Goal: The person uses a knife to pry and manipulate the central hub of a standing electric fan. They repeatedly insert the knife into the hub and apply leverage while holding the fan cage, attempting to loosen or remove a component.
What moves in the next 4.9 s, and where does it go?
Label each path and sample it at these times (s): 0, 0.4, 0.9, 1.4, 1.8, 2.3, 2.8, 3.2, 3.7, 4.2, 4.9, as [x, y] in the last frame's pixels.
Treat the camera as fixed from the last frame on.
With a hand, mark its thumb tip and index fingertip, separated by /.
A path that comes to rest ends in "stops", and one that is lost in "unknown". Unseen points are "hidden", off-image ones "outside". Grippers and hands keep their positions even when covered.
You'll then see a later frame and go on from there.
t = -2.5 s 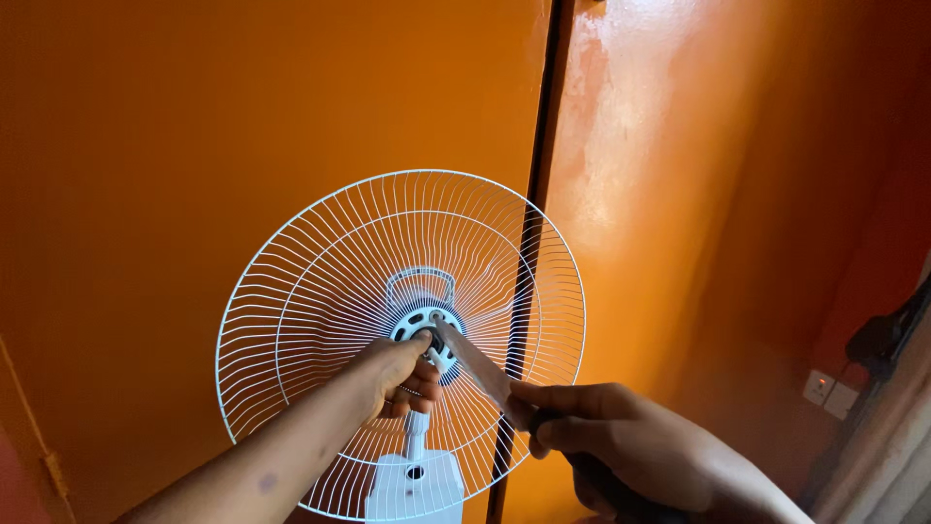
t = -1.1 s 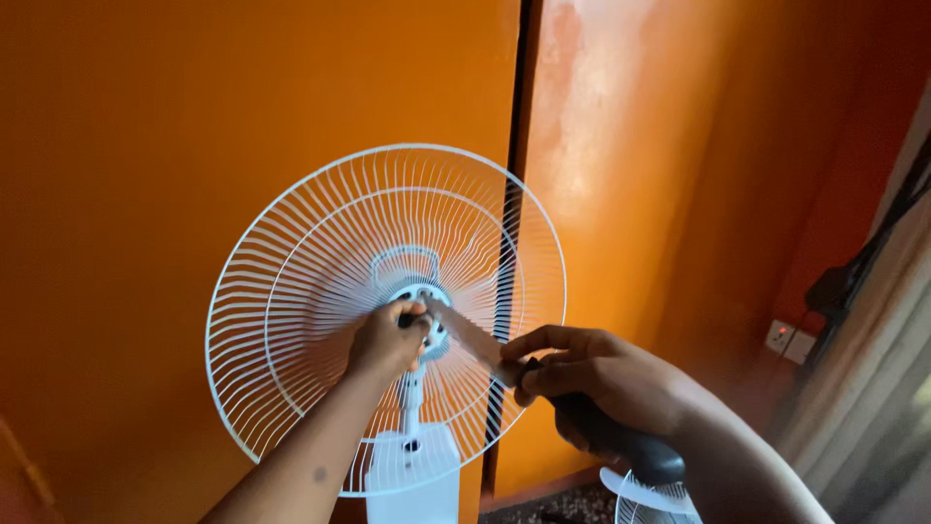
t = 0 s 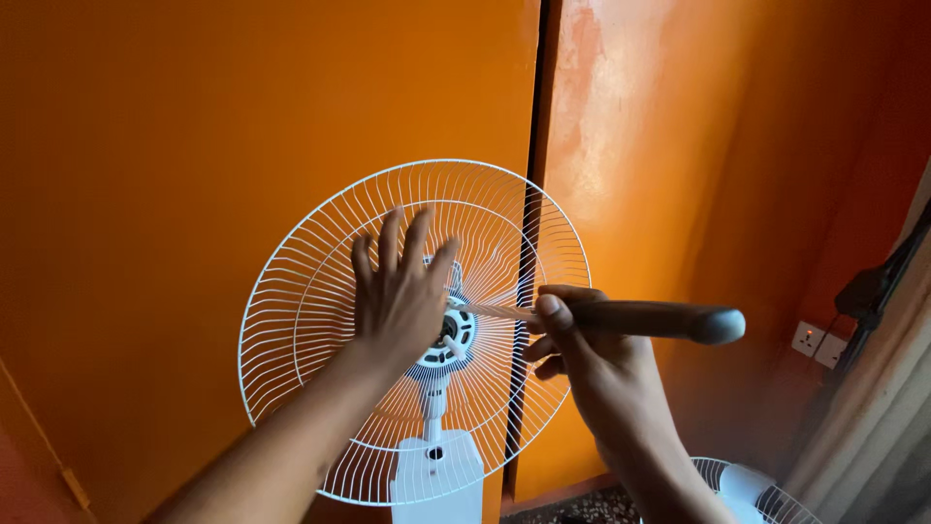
kitchen knife with black handle: [582, 316] [580, 335] [571, 353] [547, 363] [544, 362] [499, 355] [589, 361] [583, 367] [538, 386] [542, 397] [536, 416]
left hand: [435, 284]/[447, 238] [427, 228]/[439, 166] [442, 207]/[435, 159] [441, 190]/[443, 166] [440, 186]/[438, 160] [439, 192]/[439, 166] [440, 191]/[439, 165] [439, 193]/[440, 162] [433, 202]/[437, 157] [430, 206]/[435, 157] [435, 197]/[436, 158]
right hand: [551, 305]/[540, 301] [535, 307]/[523, 324] [530, 328]/[518, 319] [500, 340]/[492, 318] [495, 344]/[482, 312] [500, 367]/[484, 349] [561, 336]/[540, 333] [536, 333]/[528, 324] [518, 373]/[518, 349] [509, 381]/[512, 355] [513, 405]/[504, 372]

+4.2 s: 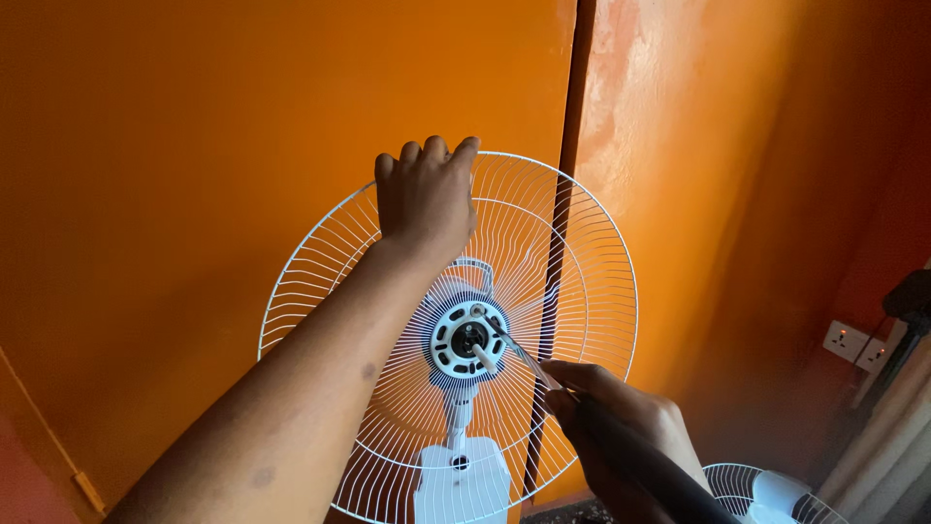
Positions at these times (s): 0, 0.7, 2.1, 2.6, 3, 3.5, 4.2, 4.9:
kitchen knife with black handle: [585, 415] [580, 437] [577, 382] [576, 389] [585, 384] [589, 387] [594, 390] [584, 389]
left hand: [457, 197]/[464, 143] [463, 187]/[465, 144] [507, 305]/[503, 342] [511, 316]/[513, 335] [506, 313]/[509, 328] [502, 316]/[508, 336] [456, 322]/[481, 346] [463, 318]/[489, 342]
right hand: [548, 395]/[549, 365] [554, 424]/[543, 385] [553, 381]/[546, 356] [552, 405]/[575, 337] [708, 477]/[605, 379] [705, 395]/[621, 421] [685, 406]/[653, 443] [651, 412]/[602, 450]

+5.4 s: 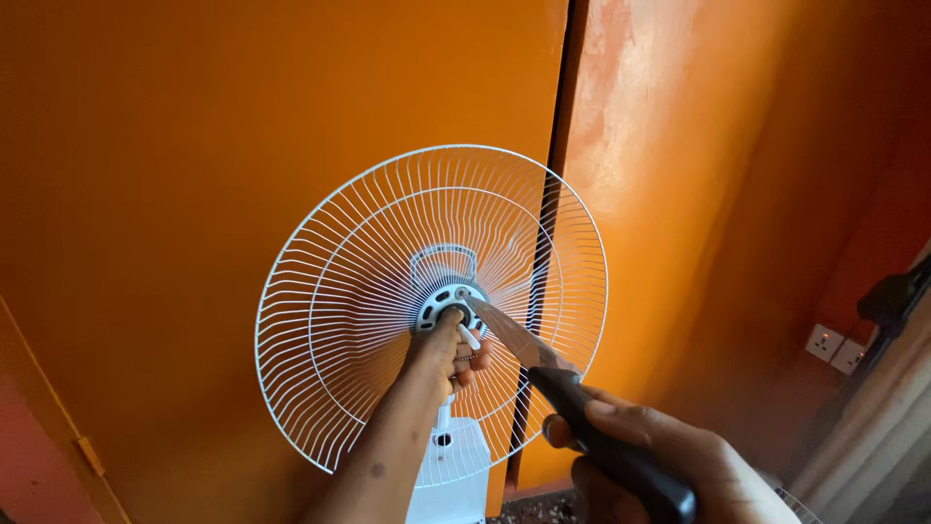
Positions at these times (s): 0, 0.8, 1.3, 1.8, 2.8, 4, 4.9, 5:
kitchen knife with black handle: [551, 378] [556, 396] [559, 394] [556, 392] [571, 395] [596, 384] [599, 368] [598, 366]
right hand: [598, 406]/[557, 433] [598, 459]/[580, 404] [590, 440]/[567, 388] [589, 449]/[575, 400] [593, 458]/[584, 401] [648, 423]/[624, 394] [594, 367]/[604, 338] [589, 373]/[603, 340]

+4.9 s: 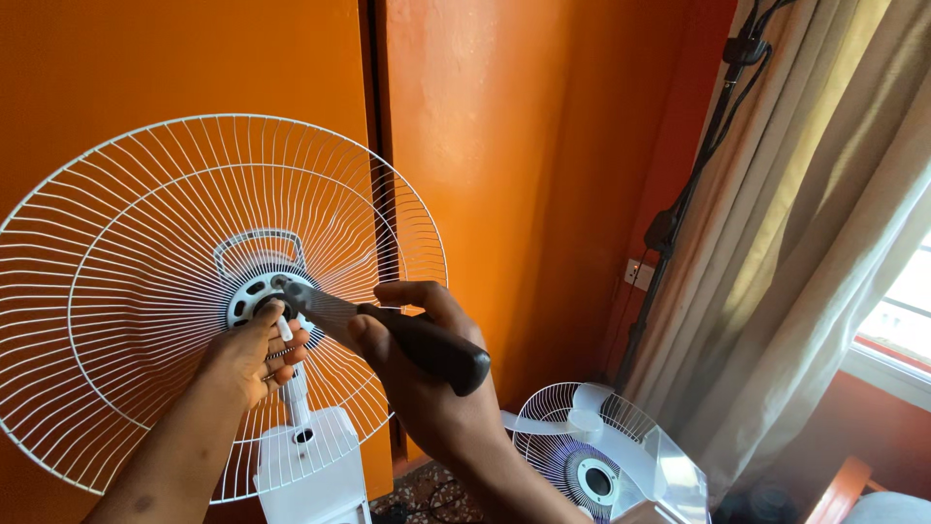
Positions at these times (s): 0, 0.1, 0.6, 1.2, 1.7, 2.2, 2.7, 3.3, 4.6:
kitchen knife with black handle: [371, 325] [372, 323] [377, 326] [377, 313] [366, 328] [370, 299] [396, 289] [379, 294] [344, 359]
left hand: [279, 303]/[297, 328] [279, 302]/[297, 328] [285, 302]/[299, 328] [286, 303]/[302, 331] [286, 301]/[305, 326] [288, 296]/[306, 322] [293, 297]/[310, 322] stops
right hand: [357, 324]/[381, 296] [355, 331]/[381, 298] [348, 321]/[358, 317] [349, 304]/[346, 293] [343, 320]/[339, 305] [341, 293]/[334, 282] [363, 278]/[350, 272] [352, 285]/[344, 277] [344, 369]/[304, 335]

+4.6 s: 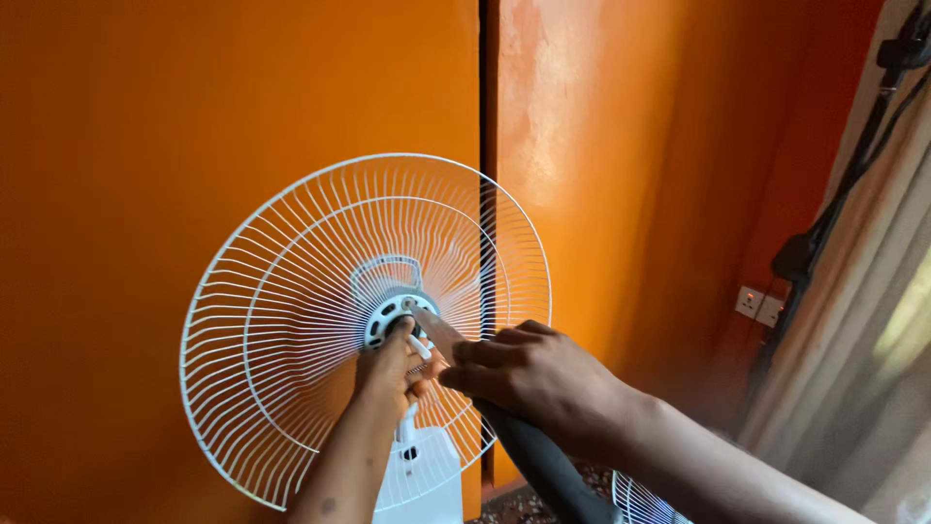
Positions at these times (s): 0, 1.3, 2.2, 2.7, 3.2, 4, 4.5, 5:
kitchen knife with black handle: [487, 400] [503, 361] [518, 363] [497, 361] [363, 339] [328, 182] [314, 193] [320, 194]
left hand: [406, 314]/[426, 342] [426, 307]/[441, 320] [428, 314]/[440, 326] [433, 303]/[454, 333] [386, 257]/[378, 306] [358, 190]/[313, 150] [335, 207]/[306, 189] [336, 210]/[307, 187]
right hand: [488, 410]/[448, 372] [510, 388]/[512, 408] [546, 407]/[527, 339] [513, 424]/[520, 368] [411, 339]/[411, 336] [390, 318]/[407, 317] [387, 313]/[394, 310] [384, 317]/[394, 314]

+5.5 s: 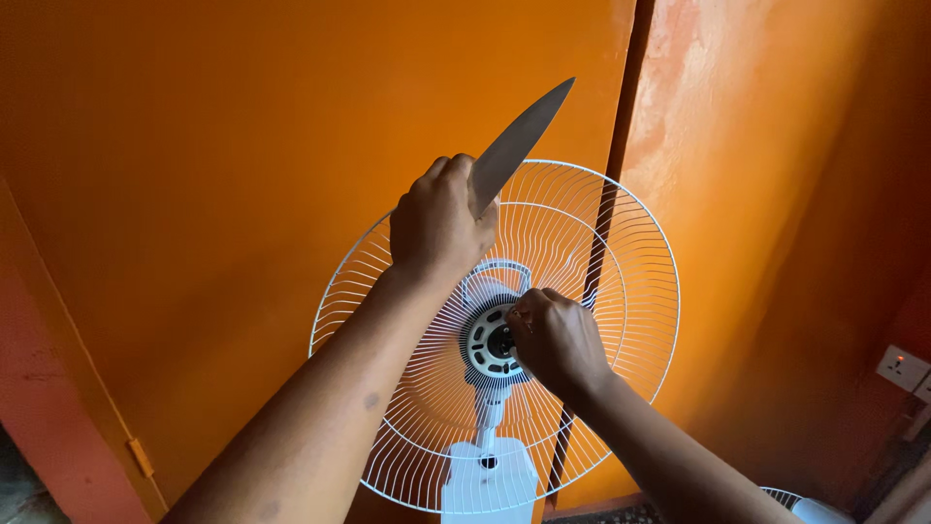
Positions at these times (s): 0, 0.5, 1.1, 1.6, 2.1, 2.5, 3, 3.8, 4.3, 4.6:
kitchen knife with black handle: [480, 185] [479, 184] [465, 193] [481, 209] [505, 281] [641, 384] [687, 424] [666, 405] stops
left hand: [495, 204]/[469, 171] [495, 205]/[468, 177] [477, 213]/[453, 175] [511, 185]/[480, 157] [490, 231]/[528, 253] [547, 271]/[552, 295] [512, 331]/[524, 332] [509, 337]/[512, 348] [514, 345]/[517, 356] [516, 345]/[517, 355]
right hand: [513, 313]/[519, 316] [514, 309]/[520, 314] [506, 316]/[513, 313] [533, 341]/[542, 322] [560, 408]/[556, 379] [674, 443]/[680, 448] [757, 466]/[728, 451] [724, 432]/[709, 427] [728, 425]/[711, 419] [732, 424]/[715, 420]

